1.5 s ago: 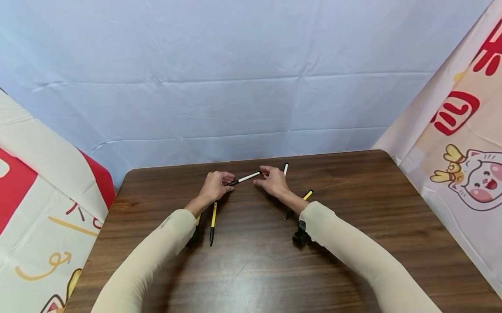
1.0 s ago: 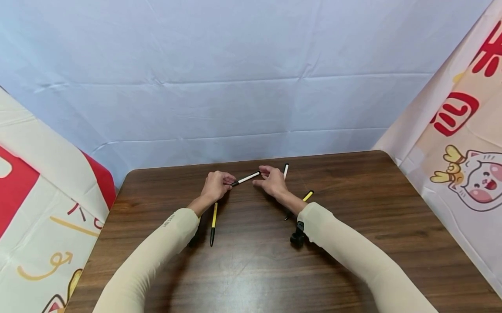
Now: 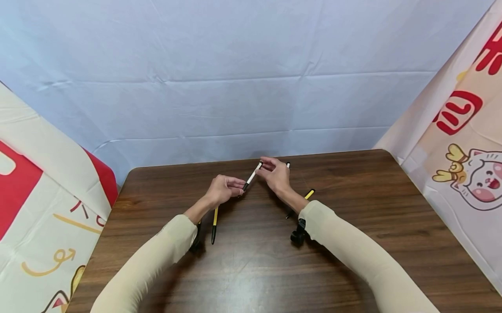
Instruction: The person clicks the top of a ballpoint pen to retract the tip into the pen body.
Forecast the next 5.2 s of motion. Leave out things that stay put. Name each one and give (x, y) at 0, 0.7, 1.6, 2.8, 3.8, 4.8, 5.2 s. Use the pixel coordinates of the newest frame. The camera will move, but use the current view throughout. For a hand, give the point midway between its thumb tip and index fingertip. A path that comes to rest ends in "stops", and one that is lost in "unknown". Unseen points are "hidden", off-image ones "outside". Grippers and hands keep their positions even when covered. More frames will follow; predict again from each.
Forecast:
white pen with black grip: (251, 178) (252, 184) (251, 188) (248, 192) (248, 195) (243, 200) (240, 203)
left hand: (251, 188) (255, 193) (257, 196) (255, 199) (255, 202) (250, 206) (247, 209)
right hand: (264, 165) (260, 168) (255, 172) (252, 176) (251, 177) (247, 181) (245, 184)

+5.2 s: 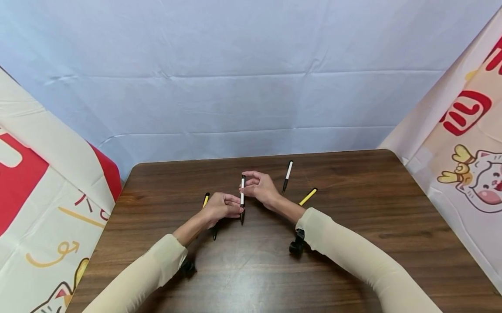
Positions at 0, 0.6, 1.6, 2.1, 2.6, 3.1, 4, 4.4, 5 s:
white pen with black grip: (242, 200) (237, 205) (231, 213) stops
left hand: (249, 207) (243, 212) (237, 222) (236, 223) (236, 222) (236, 222) (242, 205) (248, 198) (256, 191)
right hand: (247, 182) (242, 187) (238, 195) (236, 199) (236, 200) (237, 201) (250, 194) (259, 189) (273, 184)

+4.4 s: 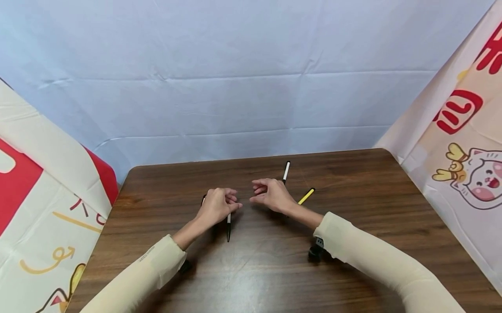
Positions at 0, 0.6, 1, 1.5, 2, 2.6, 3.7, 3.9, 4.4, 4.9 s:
left hand: (245, 199) (253, 192) (259, 188) (268, 184) (276, 181) (285, 178) (290, 181) stops
right hand: (257, 191) (271, 185) (281, 181) (292, 173) (296, 168) (296, 164) stops

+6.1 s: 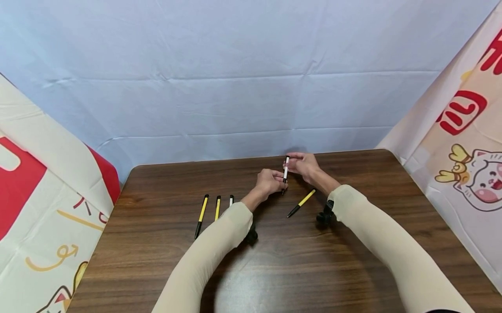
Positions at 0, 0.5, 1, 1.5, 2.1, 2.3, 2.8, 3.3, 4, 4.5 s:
white pen with black grip: (285, 174) (285, 174) (285, 173) (286, 172) (284, 173) (284, 174) (281, 177) (278, 180) (272, 186) (266, 191)
left hand: (293, 182) (293, 178) (293, 177) (295, 176) (293, 179) (292, 180) (291, 184) (286, 187) (280, 192) (274, 197)
right hand: (292, 159) (291, 156) (288, 156) (289, 155) (287, 157) (286, 158) (285, 160) (281, 163) (275, 168) (269, 172)

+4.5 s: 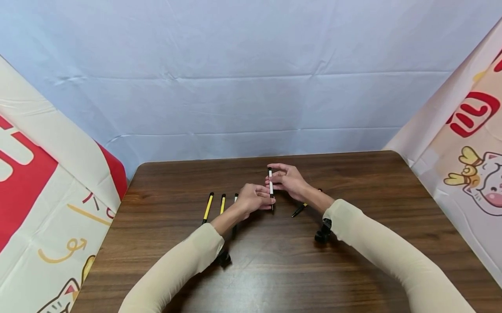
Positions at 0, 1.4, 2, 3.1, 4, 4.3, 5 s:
white pen with black grip: (271, 190) (253, 207) (250, 210) (250, 212) stops
left hand: (280, 197) (260, 217) (257, 224) (256, 227) (257, 213) (261, 205) (277, 196)
right hand: (275, 172) (257, 188) (254, 194) (254, 198) (262, 194) (270, 191) (290, 186)

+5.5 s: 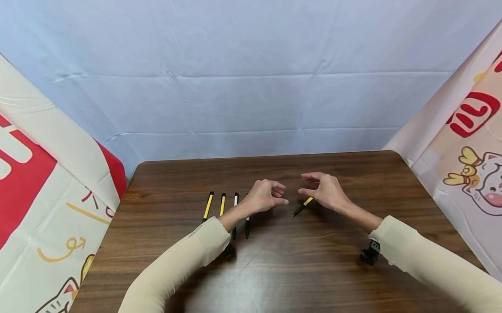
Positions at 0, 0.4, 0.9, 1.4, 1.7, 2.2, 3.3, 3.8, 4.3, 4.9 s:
yellow pen with black grip: (307, 203) (307, 203) (307, 203) (305, 201) (305, 202) (304, 202) (302, 200) (300, 199) (299, 197) (297, 196)
left hand: (292, 196) (301, 198) (306, 202) (308, 205) (308, 205) (308, 207) (307, 207) (307, 206) (308, 203) (309, 200)
right hand: (306, 183) (319, 182) (323, 188) (323, 189) (322, 189) (319, 189) (311, 185) (310, 181) (307, 176) (303, 176)

